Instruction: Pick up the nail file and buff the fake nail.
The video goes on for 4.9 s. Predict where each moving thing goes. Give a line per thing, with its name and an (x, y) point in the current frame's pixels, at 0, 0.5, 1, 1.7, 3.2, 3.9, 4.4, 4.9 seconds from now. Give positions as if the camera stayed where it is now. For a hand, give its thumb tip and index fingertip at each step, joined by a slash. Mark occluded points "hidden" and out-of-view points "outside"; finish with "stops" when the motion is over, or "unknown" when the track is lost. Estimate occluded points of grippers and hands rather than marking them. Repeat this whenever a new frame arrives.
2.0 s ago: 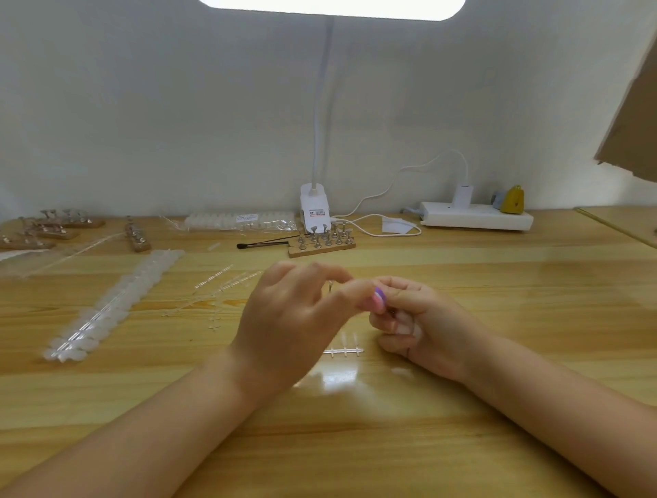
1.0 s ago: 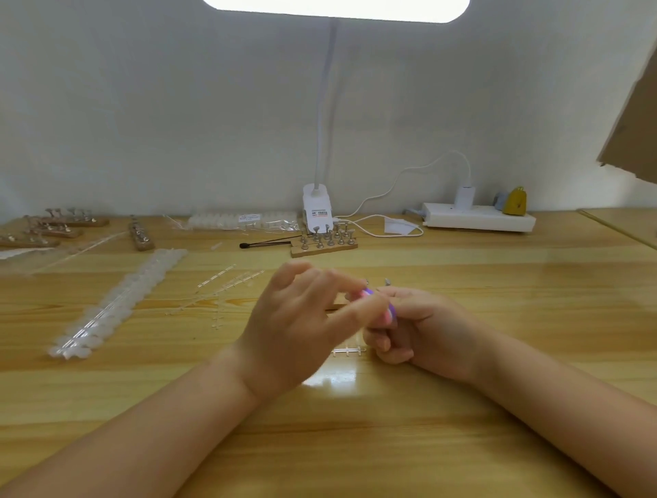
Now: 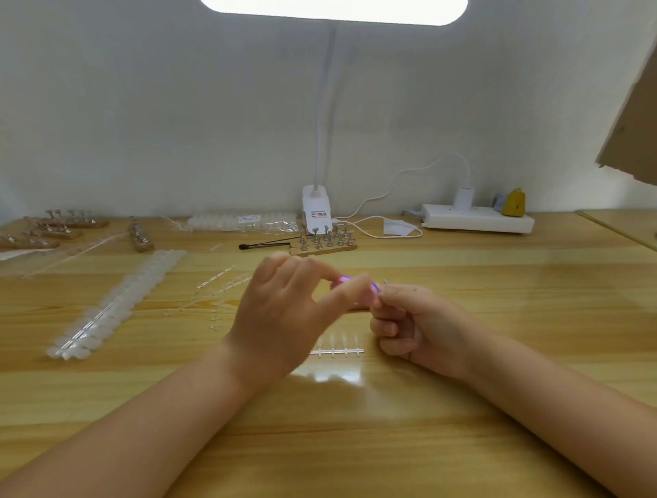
pink and purple nail file: (358, 284) (384, 310) (357, 288) (376, 300) (355, 279) (379, 299) (353, 283) (283, 290)
left hand: (336, 279)/(365, 275) (362, 294)/(385, 289) (344, 284)/(360, 278) (354, 286)/(378, 284) (348, 282)/(351, 267) (370, 291)/(375, 277) (334, 277)/(361, 277) (282, 274)/(269, 276)
right hand: (361, 296)/(370, 304) (360, 309)/(366, 316) (361, 302)/(371, 309) (357, 308)/(368, 313) (378, 276)/(371, 290) (376, 281)/(371, 293) (369, 282)/(376, 300) (371, 278)/(369, 302)

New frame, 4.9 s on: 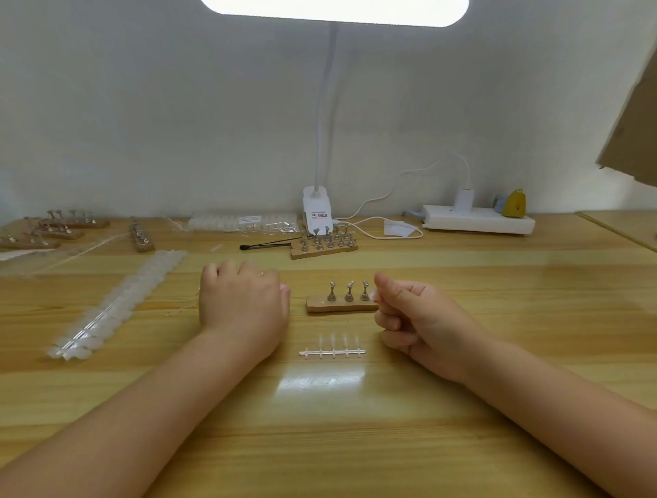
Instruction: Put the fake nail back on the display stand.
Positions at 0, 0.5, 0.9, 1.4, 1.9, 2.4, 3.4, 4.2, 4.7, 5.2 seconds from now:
pink and purple nail file: (284, 291) (270, 301) stops
clear fake nail: (375, 291) (366, 293) (355, 291) (342, 289) (331, 287) (357, 302) (355, 307) (362, 297) (388, 285) (391, 285)
metal nail holder peg: (387, 287) (387, 287) (387, 287) (385, 291) (386, 287) (363, 307) hidden (365, 304) (388, 293) (391, 292)
left hand: (283, 275)/(270, 276) (375, 315)/(373, 298) (324, 293)/(313, 278) (330, 295)/(318, 282) (342, 293)/(328, 281) (365, 308)/(353, 291) (371, 316)/(354, 305) (368, 310)/(359, 290) (342, 308)/(349, 292) (346, 364)/(322, 321)
right hand: (372, 279)/(371, 302) (365, 282)/(369, 313) (403, 286)/(406, 278) (384, 291)/(382, 293) (385, 288)/(386, 287) (360, 312)/(354, 307) (353, 307)/(350, 314) (363, 312)/(358, 311) (385, 288)/(385, 290) (397, 293)/(398, 270)

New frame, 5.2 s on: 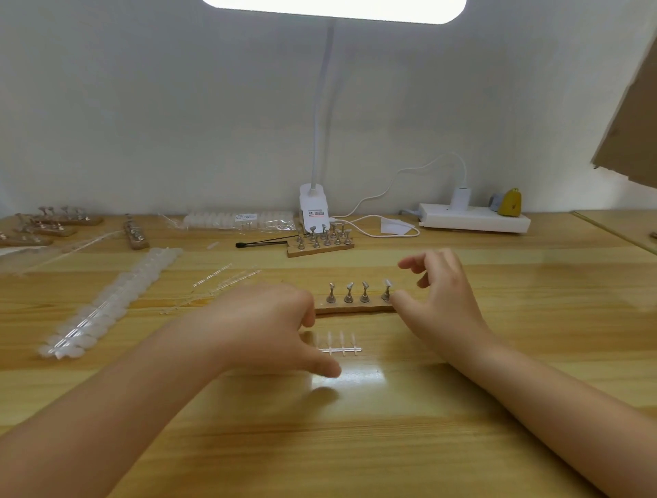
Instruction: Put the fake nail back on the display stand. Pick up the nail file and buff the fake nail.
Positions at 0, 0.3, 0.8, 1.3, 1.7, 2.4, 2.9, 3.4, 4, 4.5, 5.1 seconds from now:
pink and purple nail file: hidden hidden hidden hidden (268, 299) (286, 295) (367, 301) (355, 290) (361, 293) (368, 302) (373, 300)
small clear strip of nail tips: (338, 349) (335, 348) (343, 336) (338, 334) (358, 339) stops
clear fake nail: hidden hidden hidden (322, 282) (348, 304) (364, 290) (367, 287) (368, 288) (371, 288) hidden hidden
left hand: (343, 361)/(319, 318) (335, 349)/(319, 328) (341, 340)/(337, 319) (324, 285)/(319, 284) (343, 305)/(363, 287) (292, 286)/(287, 287) (349, 300)/(353, 292) (346, 291)/(354, 275) (356, 294)/(359, 276) (359, 302)/(358, 294) (362, 300)/(365, 288)
right hand: (393, 291)/(395, 268) (339, 338)/(344, 317) (349, 324)/(342, 310) (349, 326)/(345, 307) (350, 304)/(349, 302) (364, 285)/(360, 300) (366, 284)/(363, 304) (366, 283)/(367, 301) (370, 280)/(370, 300) stops

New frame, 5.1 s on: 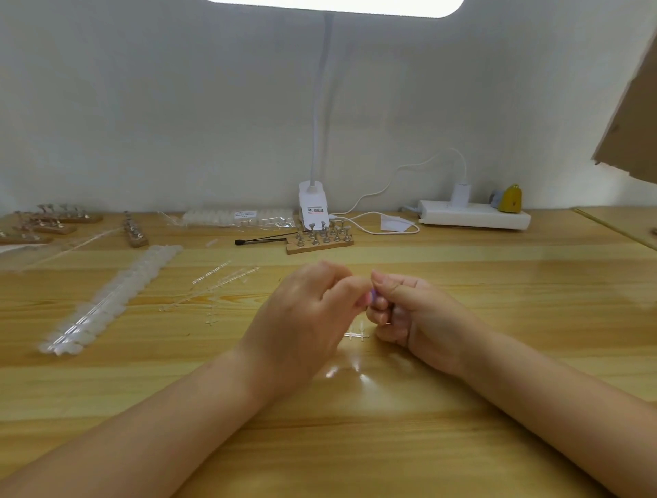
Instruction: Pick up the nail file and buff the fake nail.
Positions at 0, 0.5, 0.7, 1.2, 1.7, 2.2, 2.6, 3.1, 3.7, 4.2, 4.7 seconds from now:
pink and purple nail file: (371, 296) (361, 283) (356, 281) (361, 296) (348, 293) (363, 297) (341, 287) (360, 291) (350, 289) (375, 295) (366, 288)
left hand: (360, 297)/(364, 284) (361, 295)/(357, 274) (362, 294)/(355, 273) (360, 300)/(359, 287) (352, 294)/(366, 292) (354, 295)/(369, 301) (352, 287)/(358, 288) (358, 292)/(353, 285) (345, 284)/(348, 281) (367, 298)/(370, 288) (361, 293)/(361, 275)
right hand: (368, 277)/(373, 297) (371, 277)/(371, 293) (369, 278)/(369, 292) (371, 273)/(374, 293) (363, 278)/(367, 301) (360, 285)/(361, 304) (359, 285)/(370, 300) stops

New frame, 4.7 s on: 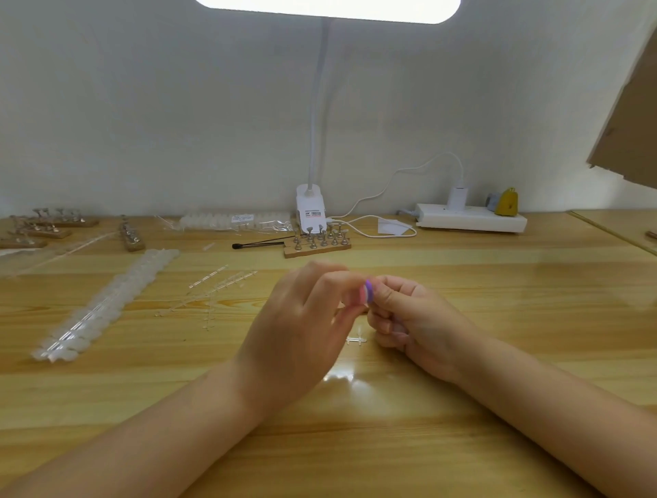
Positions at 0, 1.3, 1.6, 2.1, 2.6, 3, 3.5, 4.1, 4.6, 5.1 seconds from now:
pink and purple nail file: (363, 293) (354, 298) (363, 303) (380, 311) (324, 281) (343, 295) (353, 302) (371, 309) (351, 292) (343, 292)
left hand: (358, 297)/(359, 280) (351, 299)/(354, 285) (342, 293)/(354, 288) (369, 302)/(381, 304) (337, 284)/(345, 280) (353, 294)/(364, 293) (362, 306)/(370, 305) (373, 312)/(387, 308) (351, 292)/(350, 280) (360, 305)/(377, 300)
right hand: (365, 284)/(369, 301) (367, 282)/(369, 300) (363, 282)/(367, 301) (358, 284)/(356, 306) (360, 288)/(371, 306) (357, 285)/(368, 307) (352, 290)/(360, 312) (350, 294)/(359, 313) (364, 283)/(369, 303) (366, 284)/(367, 302)

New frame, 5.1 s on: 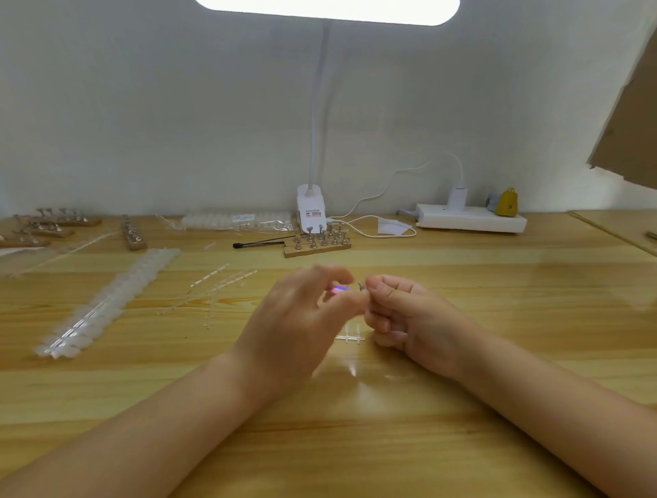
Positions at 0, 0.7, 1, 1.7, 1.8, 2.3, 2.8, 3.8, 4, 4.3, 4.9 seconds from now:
pink and purple nail file: (341, 291) (350, 298) (353, 296) (345, 293) (367, 302) (345, 287) (376, 306) (356, 294) (373, 307) (375, 306) hidden
left hand: (358, 304)/(375, 298) (347, 299)/(353, 288) (347, 300)/(350, 281) (352, 296)/(360, 284) (363, 308)/(377, 298) (350, 305)/(372, 291) (404, 345)/(423, 341) (364, 306)/(375, 297) (369, 310)/(379, 301) (362, 305)/(368, 291) (320, 279)/(317, 264)
right hand: (364, 283)/(365, 301) (364, 279)/(367, 297) (368, 278)/(368, 297) (363, 283)/(367, 301) (360, 290)/(361, 304) (360, 286)/(371, 303) (355, 296)/(356, 310) (364, 287)/(366, 307) (365, 287)/(367, 309) (360, 292)/(371, 311) (364, 278)/(374, 303)

